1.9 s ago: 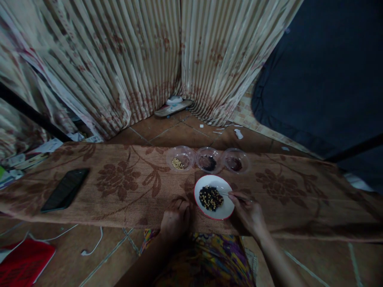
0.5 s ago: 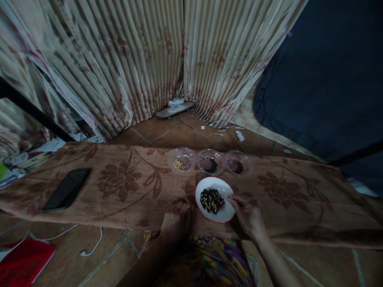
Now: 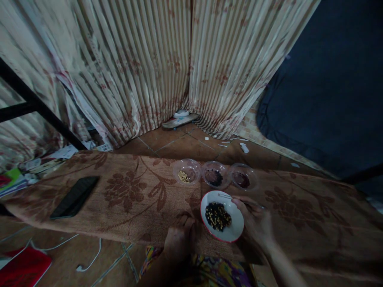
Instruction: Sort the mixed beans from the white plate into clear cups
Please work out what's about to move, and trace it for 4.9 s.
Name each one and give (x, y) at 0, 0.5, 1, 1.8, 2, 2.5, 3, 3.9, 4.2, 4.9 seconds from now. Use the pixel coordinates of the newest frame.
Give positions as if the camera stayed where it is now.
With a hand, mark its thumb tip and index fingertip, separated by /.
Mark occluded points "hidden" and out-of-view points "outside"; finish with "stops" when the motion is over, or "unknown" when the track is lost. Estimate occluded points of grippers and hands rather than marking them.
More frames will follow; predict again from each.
metal tweezers: (239, 201) (214, 179) (237, 227) (236, 217) (252, 221) (238, 214) (245, 219) (241, 224) (237, 221) (236, 222)
right hand: (236, 202)/(232, 197) (209, 178)/(206, 178) (229, 228)/(224, 226) (232, 216)/(225, 216) (247, 220)/(240, 219) (232, 214)/(226, 212) (237, 217)/(233, 214) (233, 224)/(230, 224) (230, 223)/(227, 222) (229, 223)/(227, 222)

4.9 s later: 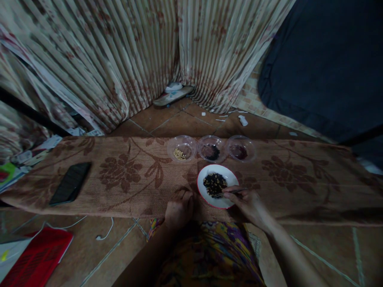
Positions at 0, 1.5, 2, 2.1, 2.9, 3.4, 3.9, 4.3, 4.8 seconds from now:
metal tweezers: (231, 191) (246, 153) (241, 190) (240, 192) (238, 192) (238, 192) stops
right hand: (224, 193)/(222, 192) (238, 151)/(237, 151) (236, 190)/(234, 194) (233, 192)/(231, 195) (230, 193)/(228, 192) (230, 193)/(228, 193) (231, 193)/(229, 195) stops

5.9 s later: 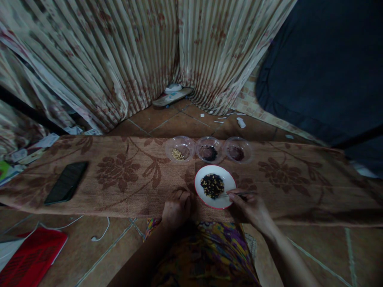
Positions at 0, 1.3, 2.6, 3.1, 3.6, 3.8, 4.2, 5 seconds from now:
metal tweezers: (238, 194) (240, 146) (237, 188) (236, 188) (238, 189) (242, 186) (238, 186) (239, 178)
right hand: (229, 194)/(227, 195) (232, 143)/(230, 150) (230, 188)/(227, 187) (230, 188)/(227, 187) (231, 188)/(227, 188) (234, 186)/(231, 185) (232, 186)/(229, 185) (232, 178)/(228, 178)

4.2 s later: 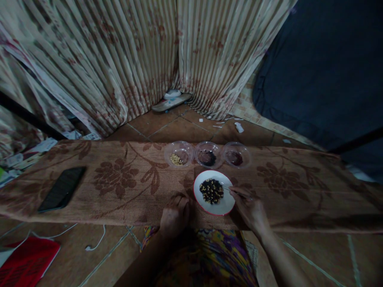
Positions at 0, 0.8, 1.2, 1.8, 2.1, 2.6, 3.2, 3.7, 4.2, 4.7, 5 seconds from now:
metal tweezers: (238, 192) (238, 184) (234, 188) (234, 189) (237, 185) (238, 167) (235, 186) (234, 187) (238, 169) (240, 174) (237, 183)
right hand: (231, 192)/(228, 191) (231, 184)/(227, 183) (228, 190)/(225, 189) (228, 189)/(224, 188) (230, 187)/(227, 185) (231, 166)/(227, 164) (230, 188)/(226, 186) (228, 188)/(225, 188) (230, 168)/(226, 167) (234, 172)/(231, 171) (233, 184)/(230, 182)

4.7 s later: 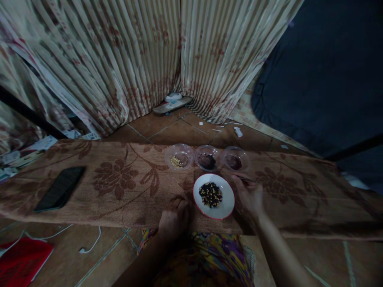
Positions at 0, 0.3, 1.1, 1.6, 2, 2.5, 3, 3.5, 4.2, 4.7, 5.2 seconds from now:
metal tweezers: (240, 179) (236, 188) (216, 203) (236, 197) (231, 207) (230, 189) (217, 198) (235, 190) (227, 191) stops
right hand: (234, 176)/(231, 176) (233, 189)/(230, 186) (212, 203)/(206, 202) (231, 197)/(224, 196) (226, 207)/(219, 206) (227, 189)/(220, 189) (212, 197)/(207, 198) (229, 189)/(227, 189) (222, 189)/(219, 190) (222, 191)/(218, 191) (221, 192)/(218, 192)

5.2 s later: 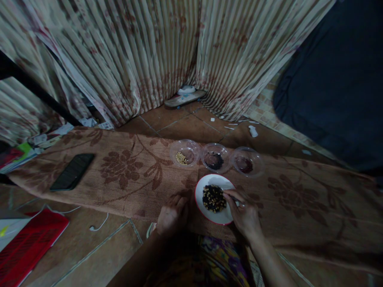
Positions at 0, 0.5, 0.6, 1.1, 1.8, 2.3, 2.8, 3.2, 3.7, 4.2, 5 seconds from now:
metal tweezers: (232, 197) (238, 187) (237, 181) (204, 163) (241, 204) (241, 216) (246, 211) stops
right hand: (226, 195)/(222, 195) (233, 187)/(229, 185) (229, 178)/(225, 176) (198, 162)/(196, 163) (237, 204)/(234, 202) (232, 213)/(229, 211) (241, 212)/(238, 211) stops

